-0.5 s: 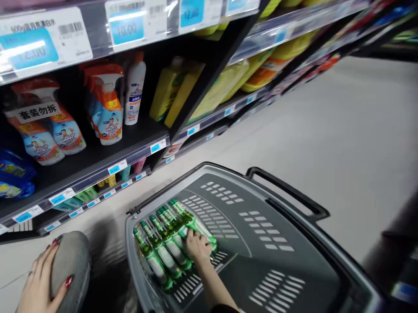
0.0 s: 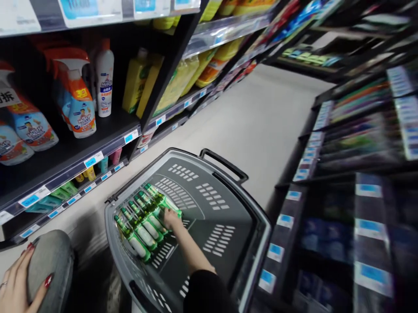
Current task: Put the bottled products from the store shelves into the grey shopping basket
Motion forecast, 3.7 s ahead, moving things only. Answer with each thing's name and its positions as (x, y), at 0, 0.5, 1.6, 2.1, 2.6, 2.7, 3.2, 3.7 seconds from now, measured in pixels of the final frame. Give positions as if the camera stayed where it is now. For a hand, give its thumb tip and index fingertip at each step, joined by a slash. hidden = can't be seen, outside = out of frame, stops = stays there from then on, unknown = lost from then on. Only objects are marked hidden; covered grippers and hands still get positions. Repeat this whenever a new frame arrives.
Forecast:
grey shopping basket: (186, 233) (178, 236) (182, 239) (163, 241) (145, 244) (144, 241) (149, 227) (137, 227)
teal spray bottle: hidden hidden hidden hidden hidden hidden (36, 211) (12, 275)
right hand: (160, 211)/(163, 210) (212, 295)/(230, 290) unknown

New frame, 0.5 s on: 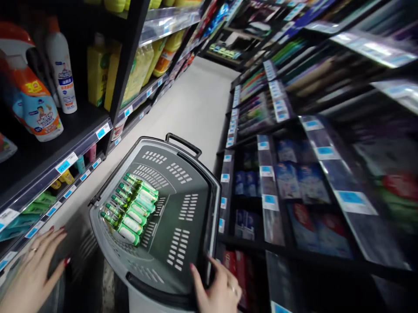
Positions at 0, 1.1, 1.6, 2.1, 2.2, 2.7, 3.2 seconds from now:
grey shopping basket: (160, 217) (164, 221) (149, 228) (134, 235) (133, 233) (135, 218) (125, 222)
teal spray bottle: hidden hidden hidden hidden hidden (6, 241) outside
left hand: (66, 252)/(70, 226) (104, 210)/(108, 199) (59, 283)/(58, 266) (12, 252)/(12, 242) (11, 246)/(5, 236) (7, 247)/(6, 236) outside/(4, 301)

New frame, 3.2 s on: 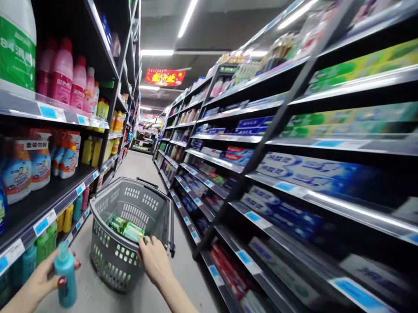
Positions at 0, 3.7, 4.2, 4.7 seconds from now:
grey shopping basket: (129, 228) (145, 241) stops
teal spray bottle: (65, 276) hidden (123, 249) (120, 244)

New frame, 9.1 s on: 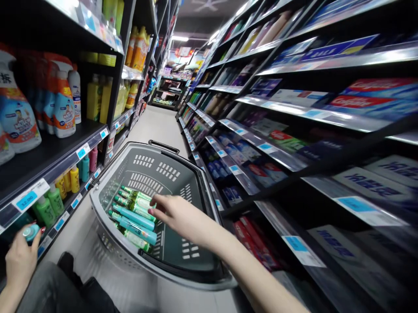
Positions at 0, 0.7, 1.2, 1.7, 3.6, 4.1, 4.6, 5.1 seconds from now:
teal spray bottle: hidden outside (93, 287) (89, 289) (143, 218) (136, 220) (140, 224) (140, 224)
teal spray bottle: hidden hidden hidden hidden hidden hidden (32, 226) (92, 292)
right hand: (151, 208)/(155, 212) outside outside/(97, 281) outside/(78, 300) (137, 211)/(140, 213) (134, 221)/(135, 216) (136, 205)/(138, 201) outside/(97, 297)

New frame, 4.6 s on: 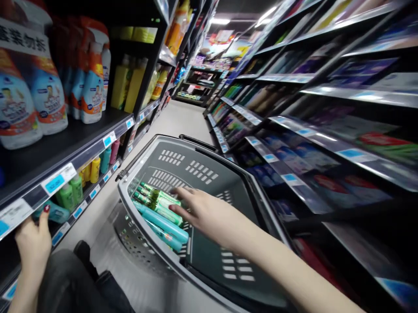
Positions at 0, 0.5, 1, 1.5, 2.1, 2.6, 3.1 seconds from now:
teal spray bottle: (52, 211) (121, 285) (121, 278) (117, 290) stops
left hand: (46, 206)/(31, 203) (97, 260)/(104, 232) (116, 239)/(122, 225) (114, 250)/(129, 239) (118, 253)/(131, 241) (111, 230)/(119, 225) (112, 230)/(119, 226)
right hand: (172, 205)/(172, 200) outside/(124, 304) outside/(123, 286) outside/(108, 303) outside/(107, 297) outside/(107, 294) outside/(108, 292)

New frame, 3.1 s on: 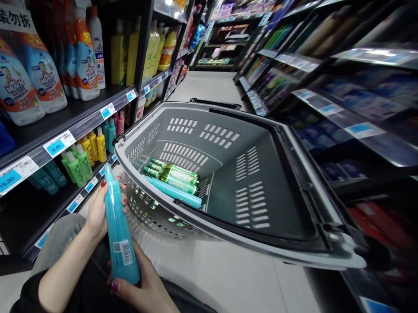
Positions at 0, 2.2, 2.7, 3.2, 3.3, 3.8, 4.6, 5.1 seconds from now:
teal spray bottle: (120, 230) (166, 192) (176, 193) stops
teal spray bottle: hidden hidden hidden (91, 235) (116, 244) (136, 239) (112, 238) (115, 239)
right hand: (112, 280)/(113, 233) (143, 193)/(155, 196) (214, 182)/(205, 188) unknown

